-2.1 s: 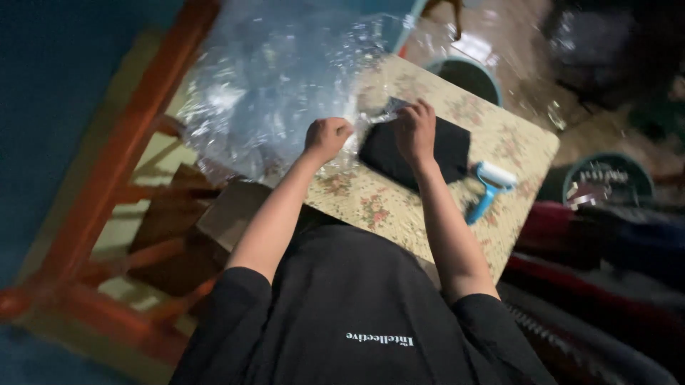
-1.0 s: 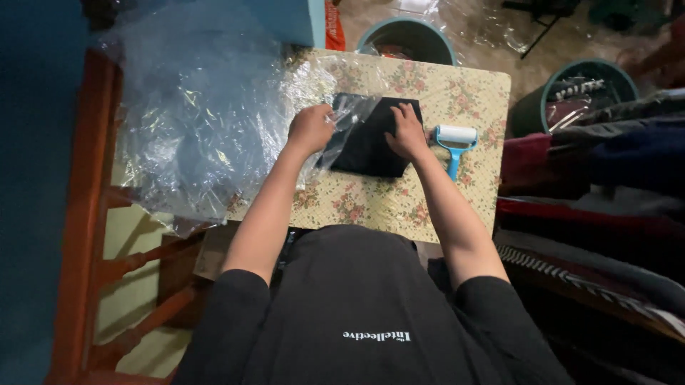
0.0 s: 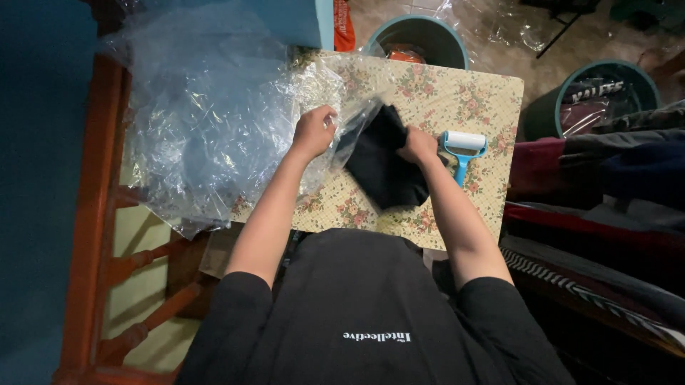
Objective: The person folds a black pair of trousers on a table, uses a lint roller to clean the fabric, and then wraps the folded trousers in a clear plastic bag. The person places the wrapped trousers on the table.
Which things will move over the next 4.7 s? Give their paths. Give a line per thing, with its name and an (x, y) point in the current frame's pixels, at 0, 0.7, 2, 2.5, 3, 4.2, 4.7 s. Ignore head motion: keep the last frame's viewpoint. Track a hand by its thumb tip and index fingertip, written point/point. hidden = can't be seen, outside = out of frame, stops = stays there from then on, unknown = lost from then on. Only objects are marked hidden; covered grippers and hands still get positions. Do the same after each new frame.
folded black trousers: (385, 158) (382, 160) (396, 164) (372, 150) (365, 158) (362, 158) (356, 133)
clear plastic bag: (334, 115) (334, 109) (339, 117) (356, 127) (369, 137) (376, 150) (368, 142)
left hand: (333, 127)/(337, 117) (348, 128)/(348, 115) (374, 91)/(382, 82) (425, 162)/(439, 153) (410, 178)/(412, 175) (342, 164)/(324, 156) (349, 165)/(323, 153)
right hand: (396, 152)/(406, 132) (381, 170)/(395, 134) (407, 191)/(410, 155) (381, 185)/(378, 155) (376, 182)/(383, 152) (389, 175)/(386, 159) (368, 183)/(368, 148)

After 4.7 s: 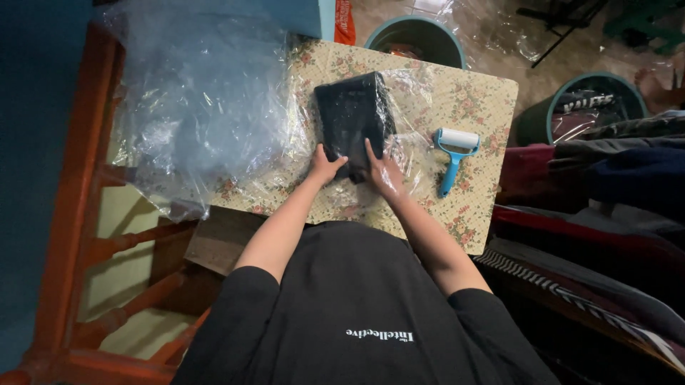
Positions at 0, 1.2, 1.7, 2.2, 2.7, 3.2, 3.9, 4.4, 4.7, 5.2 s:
folded black trousers: (354, 124) (362, 148) (364, 151) (368, 169) (368, 173) (368, 175) (364, 173) (363, 164) stops
clear plastic bag: (366, 134) (368, 143) (366, 146) (373, 163) (373, 162) (372, 163) (367, 162) (365, 155) (367, 156) (366, 161)
left hand: (346, 156)/(320, 143) (358, 185)/(353, 164) (343, 146)/(337, 129) (344, 134)/(323, 138) (347, 130)/(340, 129) (344, 138)/(339, 131) (331, 144)/(326, 140) (326, 127)/(321, 121) (320, 117)/(317, 116) (310, 122)/(308, 121)
right hand: (364, 174)/(366, 139) (364, 176)/(375, 144) (385, 167)/(402, 140) (410, 160)/(429, 149) (422, 138)/(448, 139) (419, 129)/(445, 98) (425, 136)/(422, 130) (429, 126)/(424, 123) (435, 123)/(428, 128) (430, 131)/(431, 132)

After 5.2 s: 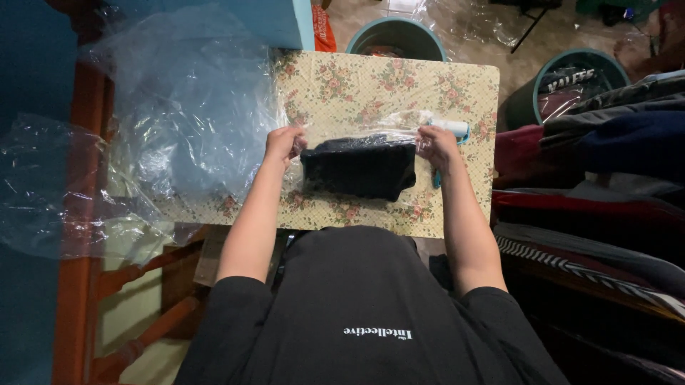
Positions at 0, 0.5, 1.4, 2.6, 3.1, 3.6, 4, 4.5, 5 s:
folded black trousers: (359, 169) (356, 177) (355, 174) (355, 148) (356, 148) (358, 155) (360, 162) stops
clear plastic bag: (361, 163) (359, 174) (360, 175) (357, 142) (359, 141) (360, 147) (360, 156) stops
left hand: (302, 131)/(299, 130) (305, 156)/(315, 143) (326, 157)/(316, 159) (337, 171)/(321, 164) (348, 176)/(339, 147) (346, 149)/(326, 128) (338, 132)/(333, 131) (334, 112)/(336, 117) (318, 100)/(326, 103)
right hand: (419, 126)/(421, 127) (409, 148)/(427, 130) (405, 171)/(416, 172) (360, 160)/(381, 129) (352, 164)/(370, 137) (378, 137)/(413, 126) (390, 123)/(392, 123) (389, 115)/(387, 121) (399, 106)/(393, 119)

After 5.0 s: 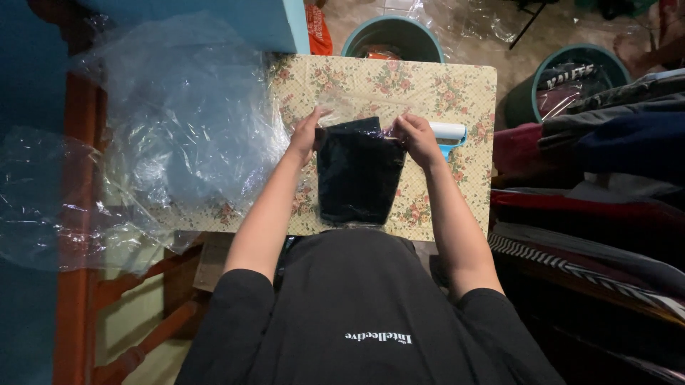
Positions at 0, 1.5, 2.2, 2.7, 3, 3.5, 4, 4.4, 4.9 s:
folded black trousers: (359, 173) (360, 174) (359, 177) (358, 180) (358, 179) (353, 160) (355, 158) (359, 146) (361, 147)
clear plastic bag: (359, 164) (361, 165) (359, 175) (358, 179) (358, 178) (353, 160) (355, 158) (357, 147) (360, 147)
left hand: (314, 106)/(322, 108) (326, 115)/(326, 117) (325, 127)/(327, 119) (329, 124)/(328, 131) (337, 150)/(328, 149) (312, 136)/(307, 145) (314, 144)/(307, 127) (321, 171)/(314, 178) (324, 170)/(324, 137)
right hand: (395, 113)/(390, 125) (402, 115)/(401, 114) (395, 126)/(394, 135) (387, 149)/(390, 151) (390, 160)/(390, 150) (373, 131)/(387, 120) (373, 201)/(398, 192) (392, 150)/(406, 132) (369, 154)/(390, 128)

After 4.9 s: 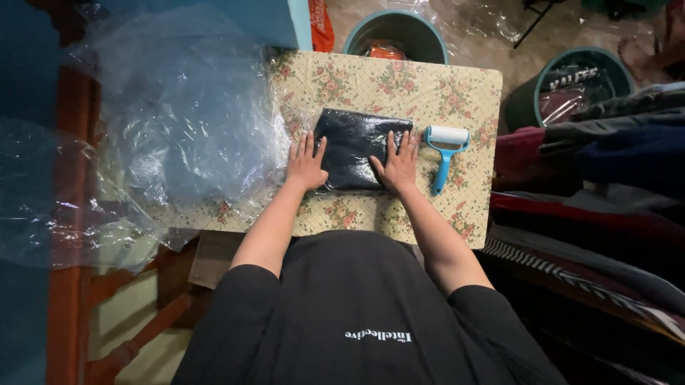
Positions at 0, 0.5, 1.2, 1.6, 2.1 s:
folded black trousers: (361, 151) (361, 152) (362, 154) (362, 156) (385, 116)
clear plastic bag: (360, 151) (360, 152) (362, 154) (362, 157) (385, 117)
left hand: (323, 173)/(324, 139) (330, 151)/(328, 137) (325, 163)/(309, 141) (328, 153)/(322, 148) (348, 110)/(339, 97)
right hand: (369, 157)/(391, 132) (370, 155)/(386, 130) (393, 159)/(420, 143) (390, 157)/(401, 151) (419, 125)/(431, 116)

